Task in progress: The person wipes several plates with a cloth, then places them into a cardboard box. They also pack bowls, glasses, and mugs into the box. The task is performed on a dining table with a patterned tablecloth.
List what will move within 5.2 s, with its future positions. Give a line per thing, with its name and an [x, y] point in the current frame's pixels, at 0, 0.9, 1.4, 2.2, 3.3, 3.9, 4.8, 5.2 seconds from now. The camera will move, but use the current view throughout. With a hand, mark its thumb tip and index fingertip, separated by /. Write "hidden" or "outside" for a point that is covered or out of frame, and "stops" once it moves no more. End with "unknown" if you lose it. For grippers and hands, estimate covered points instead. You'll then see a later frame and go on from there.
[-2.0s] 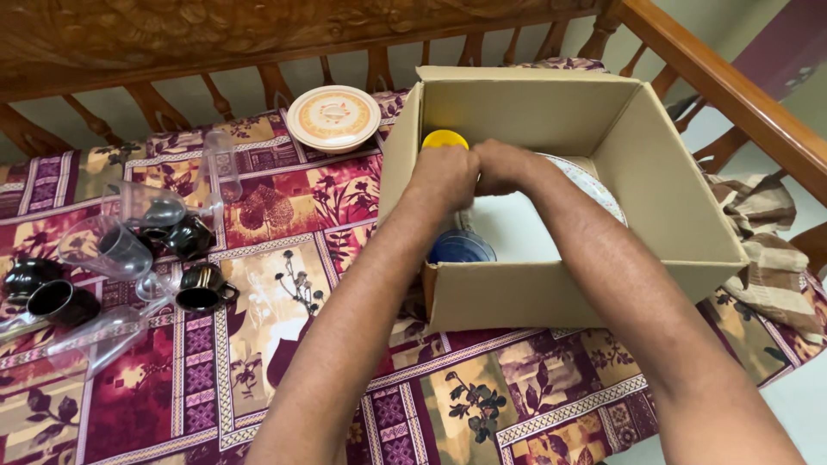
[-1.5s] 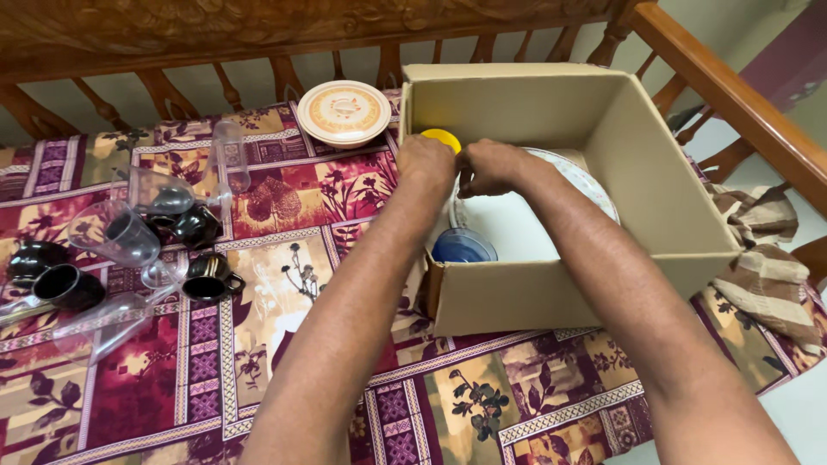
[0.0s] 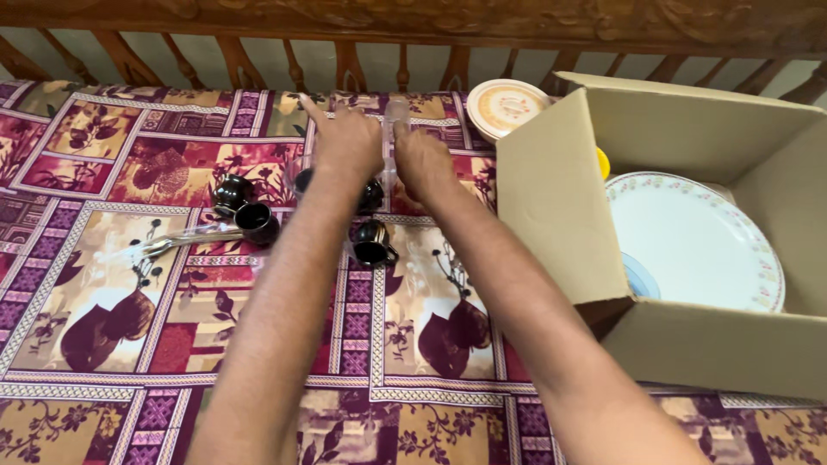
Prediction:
clear stemmed glass: [397, 127] [591, 40] [716, 163] [646, 230] [624, 234] [620, 237] [591, 238] [592, 233]
clear stemmed glass: hidden [484, 84] [668, 154] [616, 187] [598, 187] [588, 196] hidden hidden
left hand: [364, 145]/[361, 137] [478, 102]/[461, 84] [672, 189]/[642, 148] [625, 188]/[630, 157] [608, 188]/[627, 164] [628, 199]/[621, 166] [645, 197]/[642, 141] [670, 194]/[647, 130]
right hand: [413, 156]/[407, 114] [609, 30]/[604, 25] [733, 157]/[726, 150] [664, 205]/[652, 204] [641, 218]/[629, 210] [637, 220]/[634, 216] [644, 231]/[601, 212] [641, 227]/[620, 217]

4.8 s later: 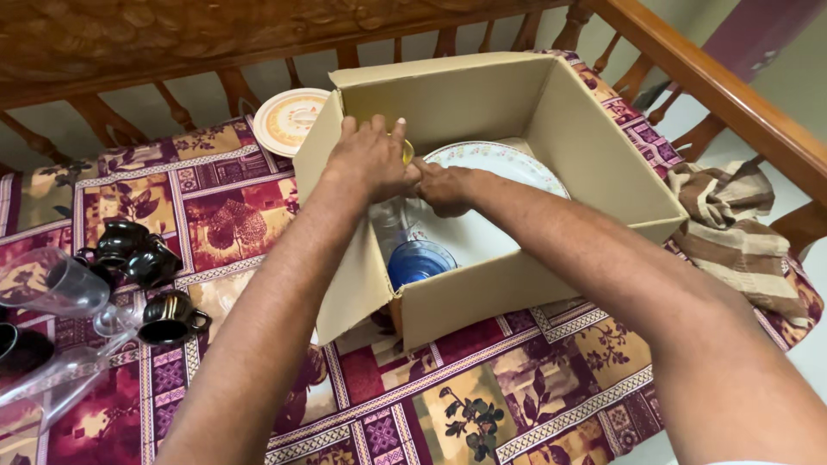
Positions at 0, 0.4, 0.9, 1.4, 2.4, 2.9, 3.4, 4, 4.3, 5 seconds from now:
clear stemmed glass: [394, 222] [396, 217] [389, 218] [384, 220] [358, 226] stops
clear stemmed glass: [58, 285] [58, 285] [58, 285] [58, 285] [58, 285] [58, 285] [58, 285] [58, 285] [58, 285] [63, 256]
left hand: [412, 172]/[395, 120] [427, 163]/[391, 109] [412, 152]/[389, 106] [411, 162]/[383, 128] [401, 144]/[385, 137] [366, 130]/[332, 94] [339, 163]/[318, 145] [312, 174]/[306, 166] [194, 162]/[151, 134] [33, 262]/[6, 260]
right hand: [441, 199]/[405, 193] [440, 196]/[425, 192] [438, 206]/[400, 192] [439, 209]/[398, 196] [410, 168]/[406, 196] [415, 163]/[432, 190] [430, 209]/[438, 203] [413, 229]/[413, 224] [342, 134]/[352, 131] [67, 272]/[53, 247]

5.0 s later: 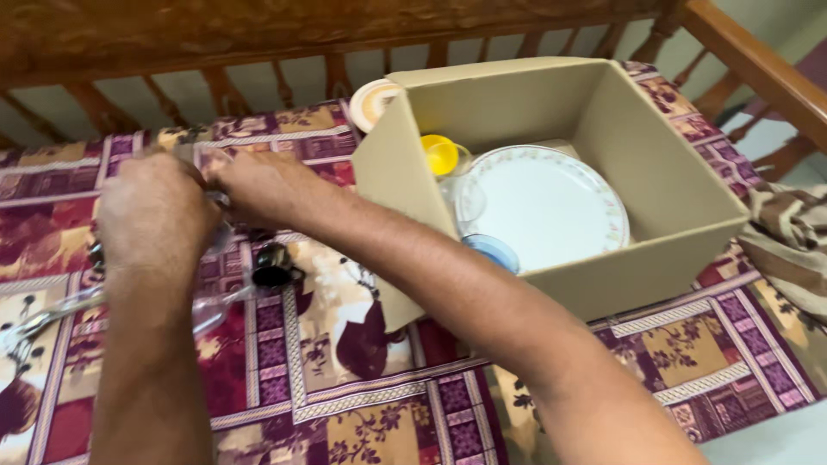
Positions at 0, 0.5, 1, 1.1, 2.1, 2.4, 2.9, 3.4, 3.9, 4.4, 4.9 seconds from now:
clear stemmed glass: [215, 194] [561, 74] [584, 110] stops
clear stemmed glass: [213, 310] [213, 310] [213, 310] [213, 310] [213, 310] [213, 310] [160, 326] [421, 56] [641, 209] [596, 108] [499, 112]
left hand: [201, 193]/[181, 189] [533, 106]/[555, 86] [530, 145]/[539, 128] [528, 145]/[545, 122] [238, 170]/[214, 149] [159, 224]/[138, 208] [160, 208]/[135, 202] [392, 61]/[395, 39] [626, 188]/[618, 172] [527, 111]/[518, 103] [492, 84]/[500, 78]
right hand: [221, 206]/[211, 185] [571, 102]/[582, 79] [585, 134]/[598, 132] [580, 127]/[599, 120] [407, 83]/[424, 81] [222, 206]/[234, 186] [184, 338]/[115, 290] [434, 120]/[423, 52] [619, 218]/[662, 214] [600, 134]/[630, 133] [490, 146]/[494, 138]

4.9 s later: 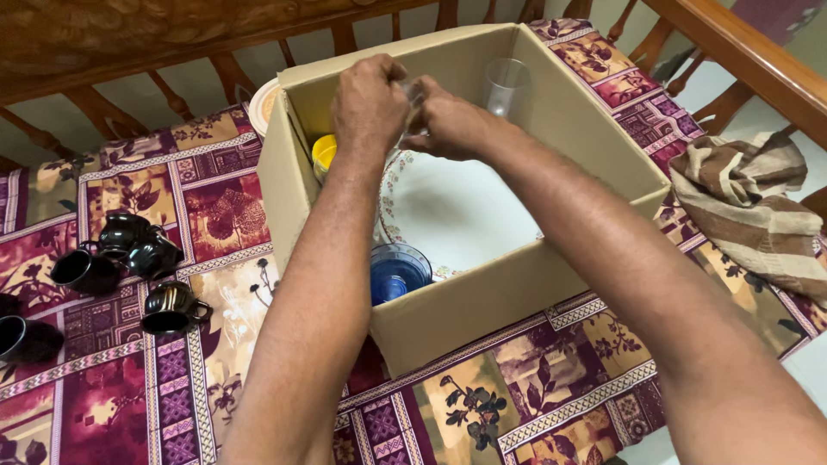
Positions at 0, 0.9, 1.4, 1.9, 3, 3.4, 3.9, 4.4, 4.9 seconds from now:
clear stemmed glass: [410, 110] [413, 134] [409, 131] hidden [377, 124] stops
left hand: [392, 81]/[400, 74] [408, 102]/[394, 110] [407, 92]/[392, 93] [377, 126]/[365, 110] [364, 117]/[351, 93] [364, 116]/[357, 95] [351, 83]/[313, 33] [259, 119]/[218, 73] [133, 285]/[116, 275]
right hand: [405, 148]/[410, 139] [430, 156]/[427, 152] [422, 157]/[419, 146] [381, 135]/[363, 98] [404, 149]/[398, 92] [402, 139]/[397, 89] [409, 88]/[418, 31] [376, 87]/[377, 55] [183, 337]/[201, 288]

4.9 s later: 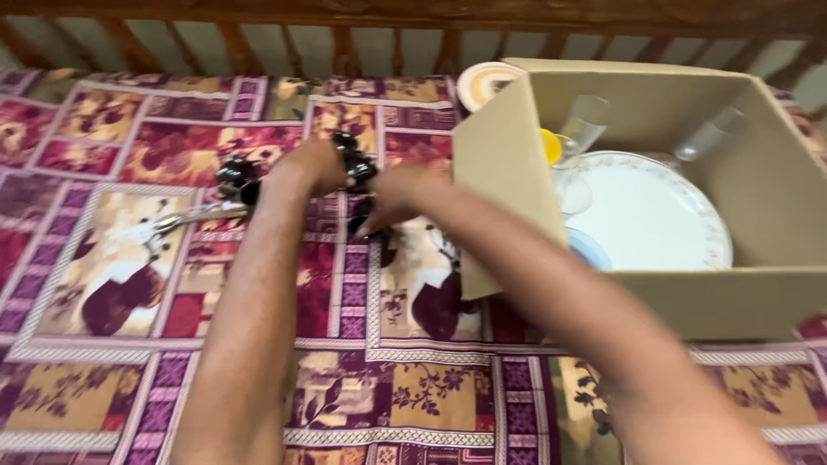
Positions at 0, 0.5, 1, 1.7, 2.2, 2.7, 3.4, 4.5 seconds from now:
black mug with gold stripes: [367, 217] [504, 164] [683, 96] [694, 220] [706, 273] [712, 276] [714, 277] [709, 272]
glossy black mug: [358, 171] [354, 160] [361, 162] [653, 111] [633, 127] [618, 139] hidden [597, 162]
left hand: [343, 183]/[332, 172] [356, 170]/[345, 161] [372, 175]/[356, 168] [642, 160]/[659, 148] [598, 160]/[612, 165] [605, 163]/[617, 168] [597, 166]/[613, 168] [591, 180]/[598, 180]
right hand: [371, 237]/[386, 206] [358, 200]/[362, 190] [690, 87]/[691, 89] [708, 198]/[710, 206] [710, 233]/[719, 225] [700, 271]/[703, 258] [705, 265]/[708, 255] [707, 236]/[717, 232]

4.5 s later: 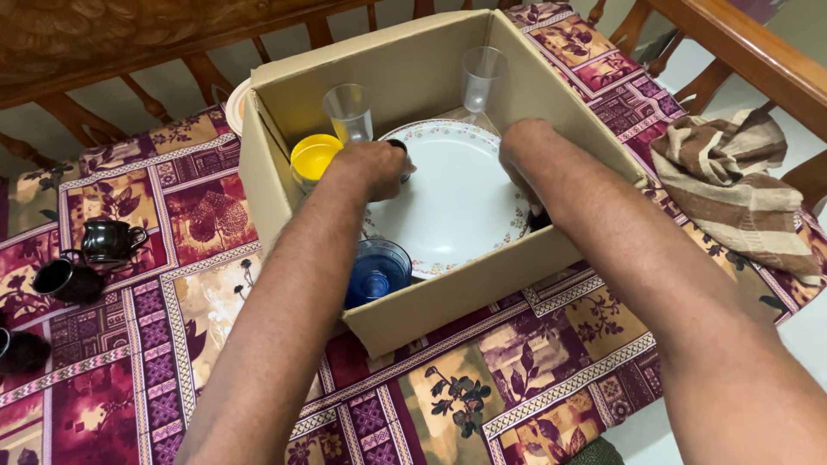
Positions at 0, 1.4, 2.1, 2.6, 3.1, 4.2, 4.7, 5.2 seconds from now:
black mug with gold stripes: [539, 217] [427, 142] [411, 145] stops
glossy black mug: [18, 351] [18, 351] [18, 351] [18, 351] [22, 341] [463, 175] [470, 181] [466, 172]
bunch of steel cutlery: outside outside outside outside outside [395, 113] [393, 101] [402, 110]
left hand: [391, 177]/[403, 173] [393, 189]/[397, 176] [307, 97]/[285, 99] outside outside [373, 138]/[375, 120] [377, 127]/[376, 106] [402, 128]/[392, 107]
right hand: [525, 185]/[533, 176] [440, 129]/[442, 129] [371, 101]/[383, 88] outside [5, 353]/outside [461, 189]/[475, 154] [459, 197]/[475, 158] [406, 119]/[415, 97]

